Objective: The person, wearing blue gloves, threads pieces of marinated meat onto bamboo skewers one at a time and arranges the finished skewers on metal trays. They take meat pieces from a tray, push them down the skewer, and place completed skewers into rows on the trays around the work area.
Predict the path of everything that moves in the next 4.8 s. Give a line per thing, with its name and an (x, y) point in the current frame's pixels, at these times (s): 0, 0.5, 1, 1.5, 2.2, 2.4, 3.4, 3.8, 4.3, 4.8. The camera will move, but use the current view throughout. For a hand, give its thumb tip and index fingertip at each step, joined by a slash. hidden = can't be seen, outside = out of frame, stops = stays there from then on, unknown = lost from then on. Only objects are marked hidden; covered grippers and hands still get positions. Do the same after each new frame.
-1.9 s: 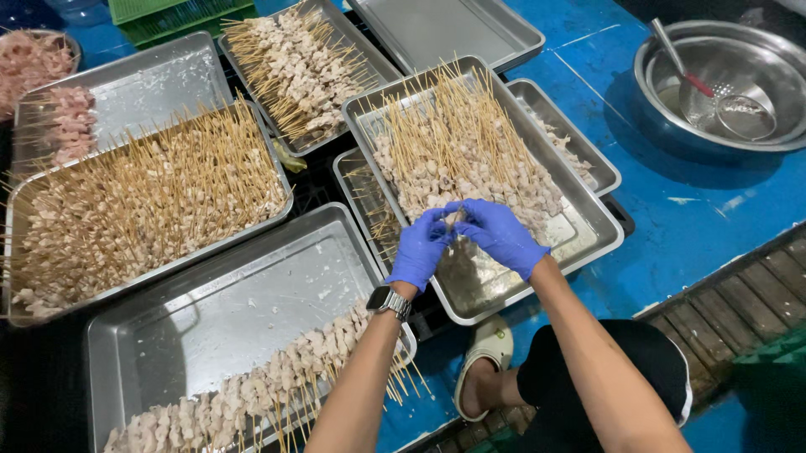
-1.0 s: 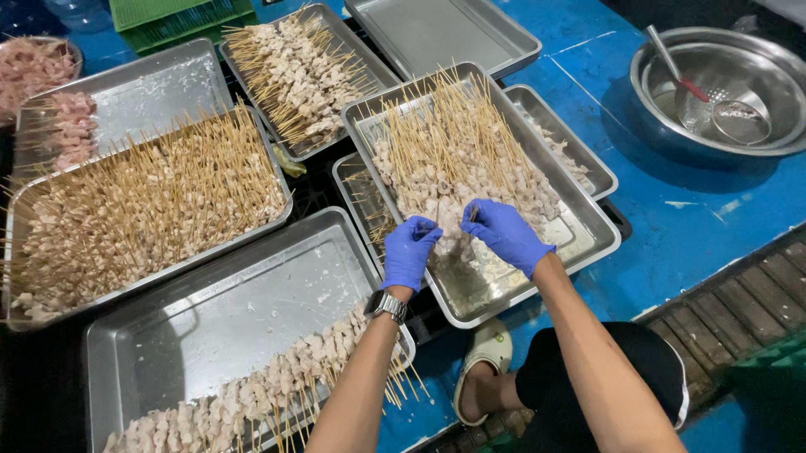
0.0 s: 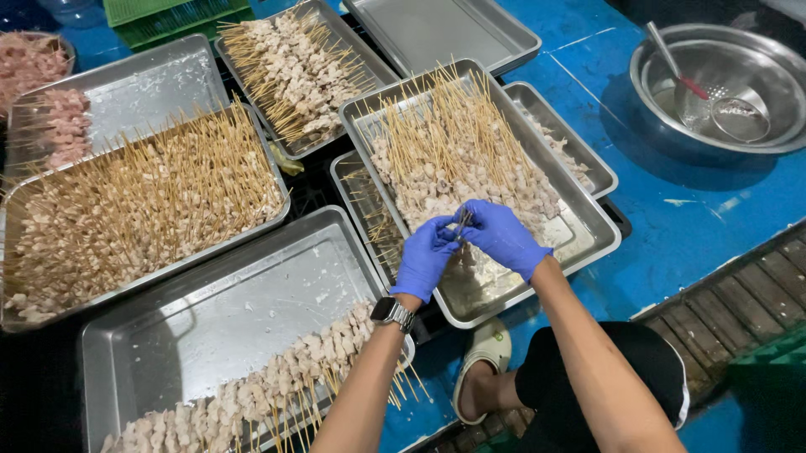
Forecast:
bunch of meat skewers: (461, 237) (459, 240) (473, 236) (483, 231) (463, 209) (335, 291) (264, 376) (267, 386) (261, 388) (272, 381)
left hand: (457, 241)/(452, 223) (457, 245)/(450, 227) (476, 241)/(473, 227) (475, 253)/(470, 242) (420, 299)/(442, 285) (344, 312)/(380, 310) (284, 409)/(278, 408) (273, 406)/(271, 422) (267, 414)/(253, 423) (275, 408)/(272, 412)
right hand: (459, 232)/(460, 226) (456, 242)/(455, 230) (469, 226)/(470, 218) (494, 217)/(497, 211) (471, 215)/(481, 216) (362, 296)/(365, 287) (275, 410)/(280, 402) (288, 411)/(291, 406) (292, 419)/(292, 397) (298, 402)/(299, 383)

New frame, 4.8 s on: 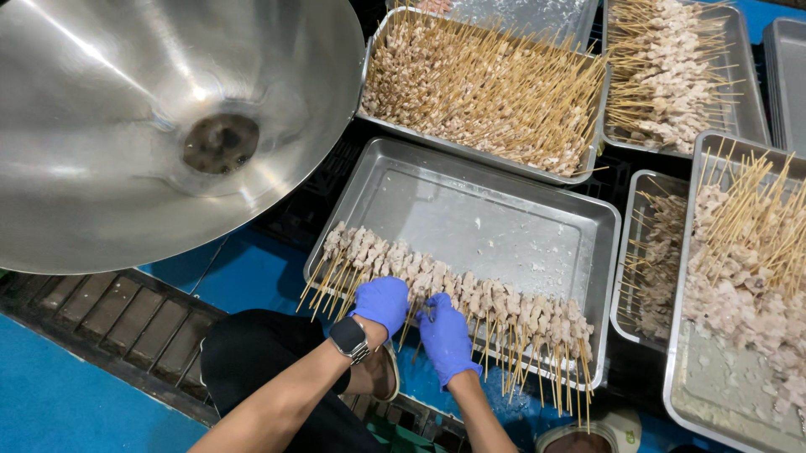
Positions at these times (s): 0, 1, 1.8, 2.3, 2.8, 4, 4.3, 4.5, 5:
bunch of meat skewers: hidden hidden (795, 368) (769, 365) (773, 365) (798, 370) outside outside outside
left hand: (403, 301)/(398, 301) (400, 268)/(397, 248) (394, 256)/(390, 217) (397, 249)/(393, 213) (400, 248)/(397, 210) (392, 239)/(390, 206) (391, 239)/(389, 205) (395, 239)/(395, 205) (409, 239)/(410, 206)
right hand: (423, 314)/(433, 302) (455, 314)/(464, 300) outside (777, 326)/(792, 335) (778, 323)/(785, 332) outside outside outside outside

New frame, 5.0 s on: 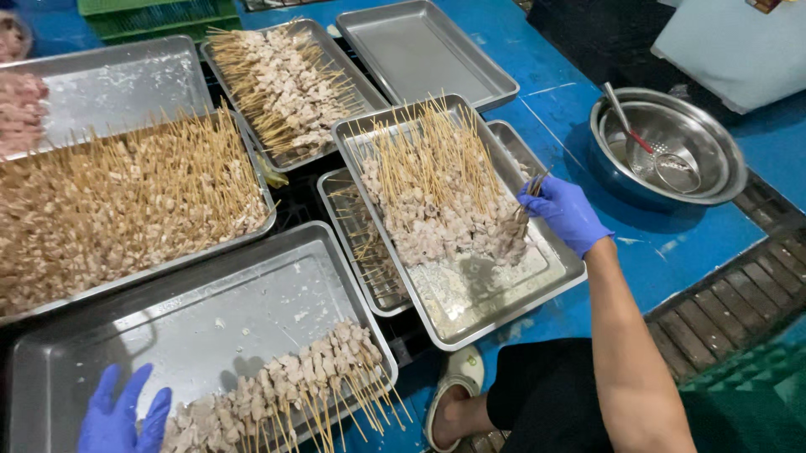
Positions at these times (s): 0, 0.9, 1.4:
bunch of meat skewers: (520, 216) (433, 254) (428, 255)
left hand: (175, 387)/(152, 354) (426, 253)/(427, 247) (426, 251)/(415, 241)
right hand: (523, 200)/(523, 199) (443, 246)/(442, 237) (431, 249)/(429, 236)

